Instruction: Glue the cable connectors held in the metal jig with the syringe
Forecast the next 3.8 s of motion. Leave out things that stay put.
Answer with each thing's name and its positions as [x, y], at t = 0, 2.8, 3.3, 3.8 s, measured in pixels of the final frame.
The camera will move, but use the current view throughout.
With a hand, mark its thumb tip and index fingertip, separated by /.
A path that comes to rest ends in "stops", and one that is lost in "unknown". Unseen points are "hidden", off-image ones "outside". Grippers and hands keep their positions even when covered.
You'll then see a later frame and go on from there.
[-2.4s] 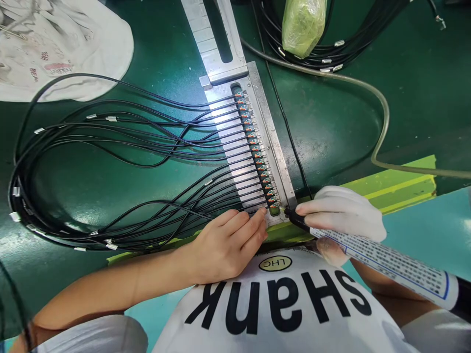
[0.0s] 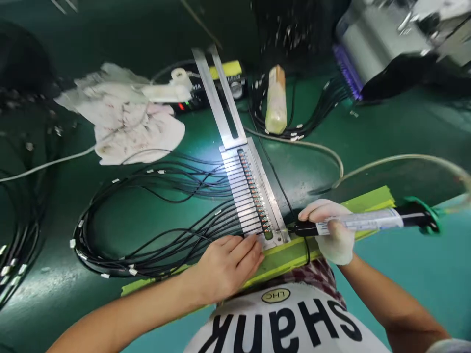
black glue syringe with white label: [364, 222] hidden hidden [287, 81]
metal jig with hinged lid: [252, 191] [252, 191] [234, 192] [189, 254]
left hand: [261, 258]/[263, 249] [204, 228]/[195, 203] [198, 219]/[192, 196] [198, 214]/[194, 194]

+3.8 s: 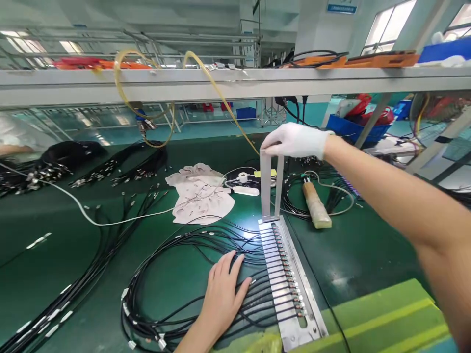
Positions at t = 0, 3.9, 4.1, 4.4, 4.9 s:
metal jig with hinged lid: [288, 279] [468, 196] stops
silver UV curing lamp: hidden hidden [428, 172] [462, 205] [457, 205]
left hand: [245, 278]/[245, 257] [289, 227]/[282, 235] [291, 228]/[282, 235] [294, 228]/[285, 235] unknown

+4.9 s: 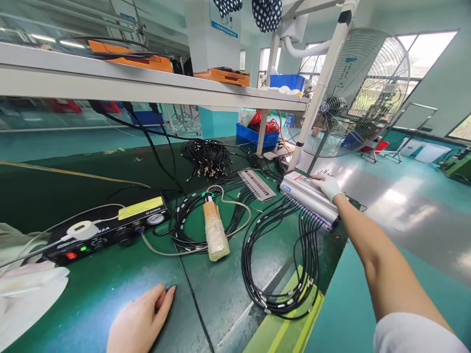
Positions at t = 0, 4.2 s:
metal jig with hinged lid: [256, 184] [171, 345]
looped bundle of black cables: [199, 219] outside
right hand: [313, 180]/[314, 179] outside

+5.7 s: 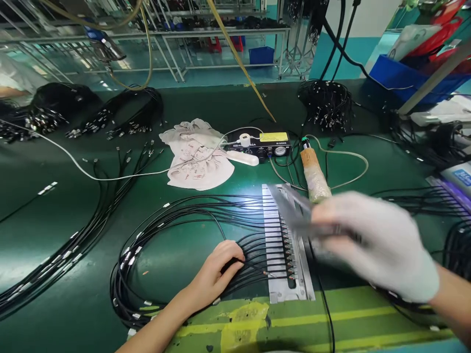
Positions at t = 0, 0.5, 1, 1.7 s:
left hand: [239, 264]/[242, 266] [234, 232]/[237, 233] [253, 253]/[257, 249] [258, 274]/[270, 260]
right hand: [318, 229]/[311, 219] [270, 103]/[268, 116] [289, 240]/[290, 258] [280, 253]/[281, 273]

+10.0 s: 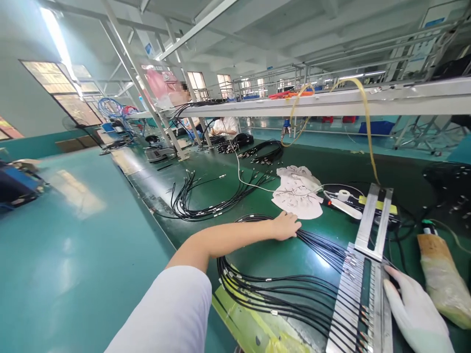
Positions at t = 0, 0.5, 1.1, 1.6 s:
looped bundle of black cables: [272, 265] [278, 269] [280, 249] [275, 218]
left hand: [302, 241]/[303, 234] [281, 313]/[283, 306] [310, 280]/[292, 278] [289, 245]/[284, 234]

